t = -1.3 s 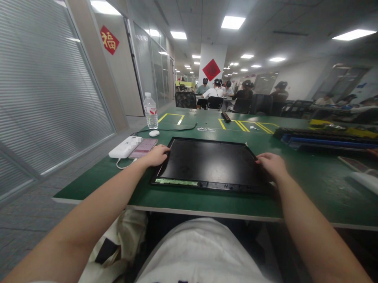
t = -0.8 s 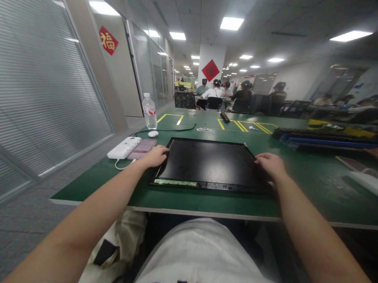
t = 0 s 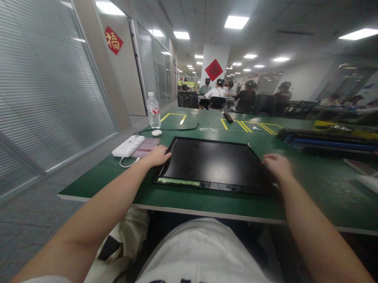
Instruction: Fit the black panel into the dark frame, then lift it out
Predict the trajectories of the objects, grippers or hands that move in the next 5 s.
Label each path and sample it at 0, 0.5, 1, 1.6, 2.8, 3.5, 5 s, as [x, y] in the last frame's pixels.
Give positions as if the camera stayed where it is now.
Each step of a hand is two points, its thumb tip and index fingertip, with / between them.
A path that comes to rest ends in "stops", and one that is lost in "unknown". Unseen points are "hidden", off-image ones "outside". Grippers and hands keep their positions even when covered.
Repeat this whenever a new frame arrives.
black glossy panel: [212, 161] [211, 160] [211, 159] [211, 159] [210, 159] [210, 160] [218, 148]
left hand: [171, 154]/[169, 154] [167, 152]/[172, 152] [173, 150]/[170, 145] [175, 147]/[170, 140] [177, 150]/[175, 144] [177, 152]/[175, 146] [172, 141]/[171, 132]
right hand: [266, 161]/[263, 159] [259, 164]/[258, 162] [259, 164]/[258, 162] [259, 164]/[257, 162] [261, 163]/[256, 161] [260, 163]/[256, 161] [268, 148]/[256, 150]

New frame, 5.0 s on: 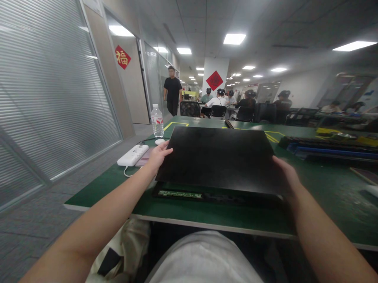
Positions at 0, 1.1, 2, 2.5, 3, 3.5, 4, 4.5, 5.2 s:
black glossy panel: [220, 157] [277, 157] [278, 161] [277, 159] [278, 159] [276, 157] [265, 147] [228, 158] [214, 156]
left hand: [175, 150]/[173, 141] [175, 163]/[179, 159] [177, 164]/[179, 160] [177, 165]/[180, 162] [176, 166]/[180, 162] [176, 166]/[181, 163] [177, 154]/[178, 152] [173, 149]/[177, 149] [170, 145]/[174, 139]
right hand: [270, 157]/[258, 159] [298, 164]/[308, 164] [289, 171]/[295, 167] [285, 167]/[285, 161] [284, 170]/[283, 162] [290, 165]/[294, 162] [292, 159]/[293, 155] [281, 161]/[285, 157] unknown

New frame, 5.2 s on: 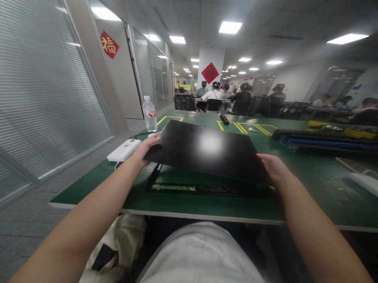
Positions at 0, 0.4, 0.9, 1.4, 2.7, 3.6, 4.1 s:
black glossy panel: [208, 149] [200, 150] [203, 152] [207, 157] stops
left hand: [163, 139]/[167, 133] [161, 141]/[164, 133] [163, 146]/[164, 139] [167, 152]/[166, 145] [169, 153]/[167, 148] stops

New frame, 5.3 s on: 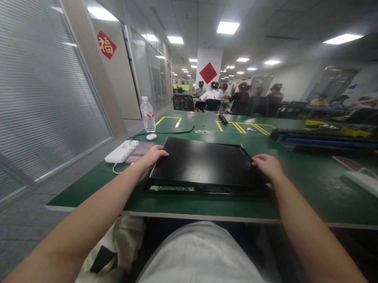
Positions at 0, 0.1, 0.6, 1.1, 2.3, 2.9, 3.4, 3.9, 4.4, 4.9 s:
left hand: [170, 155]/[166, 150] [170, 155]/[167, 149] [172, 153]/[169, 147] [172, 154]/[168, 149] [171, 158]/[168, 154] [170, 155]/[167, 148] [169, 175]/[175, 159] [163, 183]/[177, 163] [155, 182]/[168, 175] [153, 182]/[155, 180]
right hand: [256, 161]/[252, 160] [256, 161]/[252, 160] [256, 162]/[252, 161] [256, 161]/[252, 160] [255, 160]/[253, 160] [256, 161]/[253, 161] [254, 160]/[251, 159] [247, 164]/[240, 161] stops

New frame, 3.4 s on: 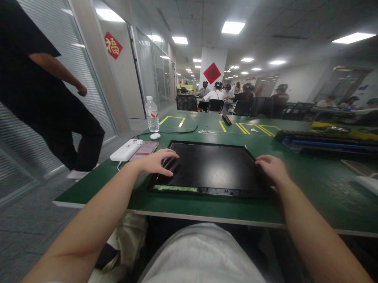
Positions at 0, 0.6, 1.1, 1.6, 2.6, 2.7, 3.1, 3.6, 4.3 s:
left hand: [172, 175]/[179, 159] [167, 183]/[181, 163] [159, 182]/[171, 174] [157, 181]/[159, 179] [155, 181]/[158, 176] [155, 181]/[158, 177] [158, 181]/[157, 180] [157, 181]/[155, 180] unknown
right hand: [259, 162]/[256, 161] [251, 166]/[244, 162] [251, 165]/[245, 163] [251, 165]/[245, 163] [253, 164]/[248, 162] [254, 163]/[250, 161] [259, 166]/[255, 165] [260, 169]/[254, 166] [260, 170]/[254, 165]

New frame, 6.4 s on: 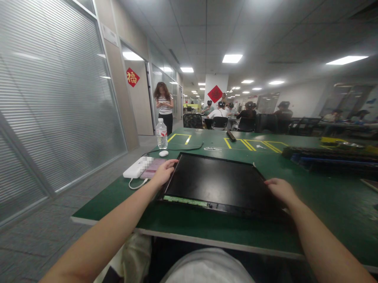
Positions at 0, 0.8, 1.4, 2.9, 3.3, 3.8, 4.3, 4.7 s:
black glossy panel: [216, 181] [216, 180] [216, 180] [216, 173] [219, 169] [232, 171] [270, 166] [283, 170]
left hand: [174, 170]/[180, 161] [181, 170]/[178, 162] [182, 171]/[180, 162] [176, 166]/[175, 152] [172, 163]/[174, 153] [171, 160]/[173, 156] [170, 158]/[172, 157] [174, 162]/[174, 160]
right hand: [270, 188]/[264, 185] [271, 188]/[264, 185] [270, 188]/[263, 185] [263, 176]/[262, 175] [270, 169]/[259, 169] [282, 171]/[282, 170] [295, 172]/[298, 171] [305, 176]/[313, 177]

